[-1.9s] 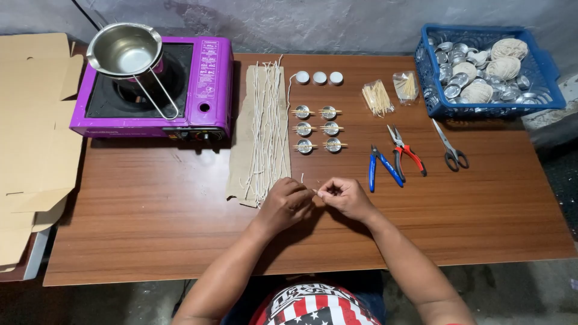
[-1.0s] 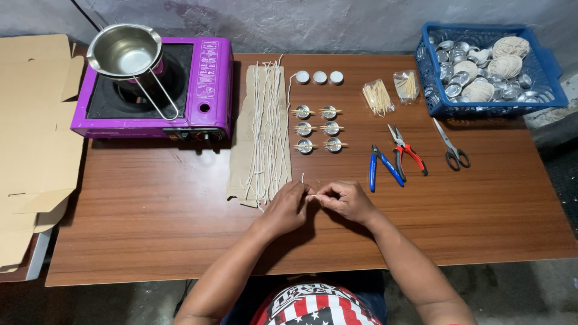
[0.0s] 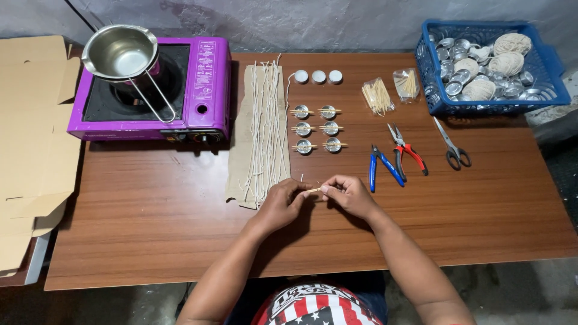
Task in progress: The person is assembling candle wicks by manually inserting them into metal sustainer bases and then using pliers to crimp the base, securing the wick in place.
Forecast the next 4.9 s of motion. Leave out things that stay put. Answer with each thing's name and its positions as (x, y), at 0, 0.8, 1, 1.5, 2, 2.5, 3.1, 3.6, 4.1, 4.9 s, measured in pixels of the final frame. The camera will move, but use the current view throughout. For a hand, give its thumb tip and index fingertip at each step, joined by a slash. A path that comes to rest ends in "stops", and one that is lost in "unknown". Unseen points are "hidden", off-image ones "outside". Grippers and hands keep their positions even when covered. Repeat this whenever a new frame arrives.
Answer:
red and black needle-nose pliers: (404, 148) (404, 148) (404, 148) (414, 143) (336, 189) (325, 194) (325, 196) (323, 196) (324, 196) (332, 210)
wooden toothpick wick holder: (313, 190) (316, 183) (313, 183) (315, 183) (303, 173) (303, 174) (303, 176) (305, 176) (305, 177) (315, 188)
short white wick with metal base: hidden hidden hidden hidden (292, 211) (293, 211) (292, 210) (292, 211) (291, 212) (289, 197)
left hand: (308, 193)/(311, 189) (304, 190)/(309, 186) (303, 187)/(307, 183) (309, 187)/(309, 184) (297, 180)/(300, 178) (301, 179)/(301, 181) (301, 180)/(299, 183) (301, 181)/(302, 180) (303, 182)/(304, 182) (309, 190)/(311, 192)
right hand: (324, 190)/(320, 189) (347, 171)/(346, 168) (395, 154)/(411, 157) (411, 151)/(418, 159) (343, 195)/(339, 204) (326, 205)/(336, 210) (323, 215)/(338, 212) (322, 215)/(332, 211) (324, 213)/(335, 212) (332, 227)/(351, 228)

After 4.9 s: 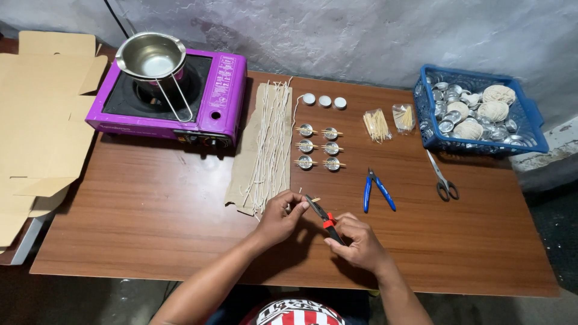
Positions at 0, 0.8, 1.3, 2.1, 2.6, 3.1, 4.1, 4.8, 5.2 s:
red and black needle-nose pliers: (329, 221) (331, 225) (335, 232) stops
wooden toothpick wick holder: (312, 201) (314, 208) (313, 225) (311, 227) stops
left hand: (307, 203)/(308, 206) (308, 210)/(309, 213) (306, 232)/(309, 230) (303, 234)/(305, 232) stops
right hand: (325, 241)/(343, 243) (327, 244)/(344, 246) (336, 257)/(348, 250) (338, 262)/(344, 249) (337, 260)/(349, 253) (337, 261)/(346, 250) (335, 258)/(345, 251) stops

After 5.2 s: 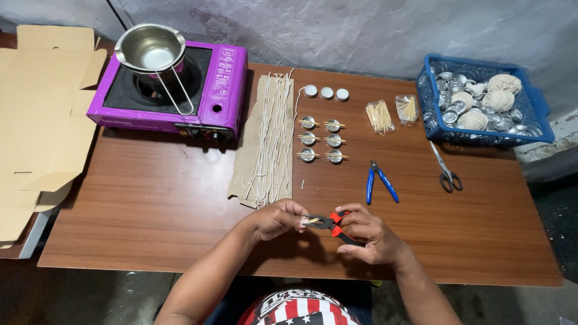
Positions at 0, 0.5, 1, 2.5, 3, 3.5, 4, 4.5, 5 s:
wooden toothpick wick holder: (312, 220) (312, 220) (311, 217) (316, 200) (317, 197) (316, 199) (317, 199) (316, 201) (318, 223)
left hand: (307, 225)/(308, 226) (308, 225)/(310, 226) (304, 225)/(309, 221) (310, 202)/(311, 203) (311, 201)/(312, 202) (310, 202)/(311, 203) (311, 203)/(311, 205) (310, 204)/(311, 206) (309, 232)/(308, 230)
right hand: (336, 251)/(344, 242) (336, 249)/(345, 242) (337, 248)/(342, 239) (329, 239)/(338, 240) (330, 240)/(344, 241) (331, 244)/(346, 241) (330, 241)/(347, 246) (331, 243)/(343, 242) (340, 254)/(345, 244)

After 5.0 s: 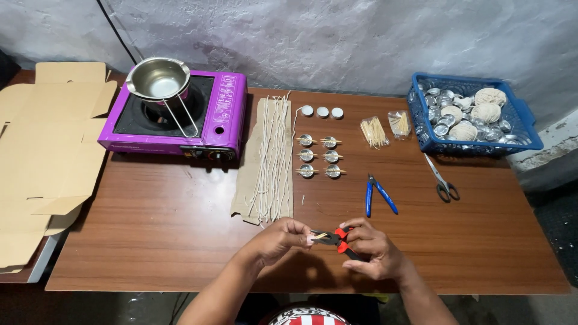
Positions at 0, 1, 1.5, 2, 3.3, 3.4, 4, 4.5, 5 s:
red and black needle-nose pliers: (341, 241) (340, 243) (339, 242) (338, 242) (381, 195) (405, 186) (415, 187) stops
wooden toothpick wick holder: (320, 237) (317, 239) (316, 238) (316, 227) (307, 205) (304, 207) (302, 206) (311, 210) (323, 198)
short white wick with metal base: hidden hidden hidden hidden (293, 228) (292, 227) (292, 225) (297, 209) (303, 200)
left hand: (312, 246)/(310, 244) (309, 248)/(309, 247) (309, 249)/(308, 245) (312, 234)/(309, 237) (301, 209)/(302, 206) (297, 209)/(300, 206) (293, 214)/(295, 204) (305, 214)/(306, 203) (304, 204)/(298, 203)
right hand: (342, 267)/(347, 257) (341, 267)/(355, 261) (343, 271)/(355, 260) (337, 270)/(353, 263) (375, 212)/(388, 218) (393, 199)/(404, 206) (406, 197)/(417, 203) (321, 212)/(319, 209) (330, 201)/(329, 198)

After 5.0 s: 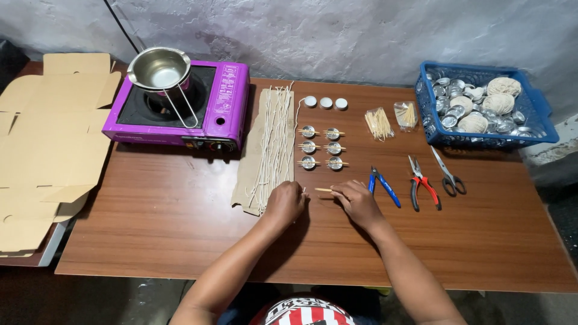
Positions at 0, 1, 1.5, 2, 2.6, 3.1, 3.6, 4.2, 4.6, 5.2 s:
wooden toothpick wick holder: (324, 190) (322, 196) (320, 196) (322, 200) (320, 201) (320, 203) (318, 206) (317, 206) (317, 203) (313, 206)
short white wick with metal base: (304, 191) (309, 191) (311, 192) (316, 197) (316, 199) (314, 203) (316, 206) (318, 206) (318, 205) (314, 210)
left hand: (305, 196)/(299, 194) (309, 196)/(305, 187) (310, 199)/(311, 193) (309, 203)/(313, 198) (312, 203)/(313, 190) (312, 204)/(308, 190) (315, 210)/(303, 198) (315, 210)/(305, 198) (307, 203)/(309, 194) (312, 210)/(311, 199)
right hand: (331, 193)/(330, 190) (327, 198)/(324, 195) (327, 200)/(324, 196) (324, 202)/(321, 200) (326, 204)/(322, 201) (324, 206)/(322, 204) (324, 209)/(321, 207) (323, 208)/(320, 206) (323, 204)/(320, 201) (322, 208)/(321, 207)

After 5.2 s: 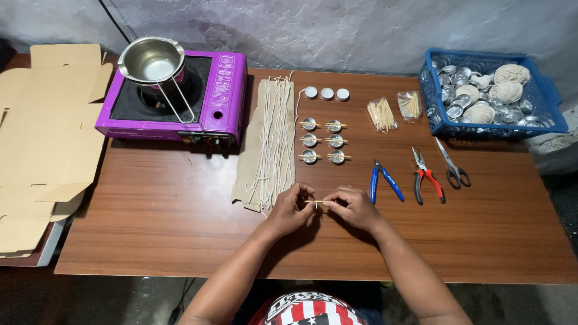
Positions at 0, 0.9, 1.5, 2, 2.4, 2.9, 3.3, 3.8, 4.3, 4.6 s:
wooden toothpick wick holder: (315, 201) (316, 201) (314, 199) (322, 195) (321, 195) (321, 196) (316, 189) stops
short white wick with metal base: (316, 205) (318, 203) (317, 202) (321, 196) (319, 195) (319, 196) (311, 189) stops
left hand: (314, 205)/(313, 194) (315, 205)/(312, 192) (315, 205)/(311, 194) (311, 199)/(314, 192) (311, 197)/(315, 194) (313, 199)/(314, 195) (305, 193)/(309, 187) (308, 194)/(306, 184) stops
right hand: (325, 203)/(323, 202) (326, 202)/(324, 201) (327, 200)/(326, 201) (332, 195)/(330, 198) (331, 194)/(328, 196) (331, 196)/(328, 197) (393, 150)/(394, 143) (451, 111)/(445, 107) (455, 110)/(457, 110) (453, 103)/(450, 107)

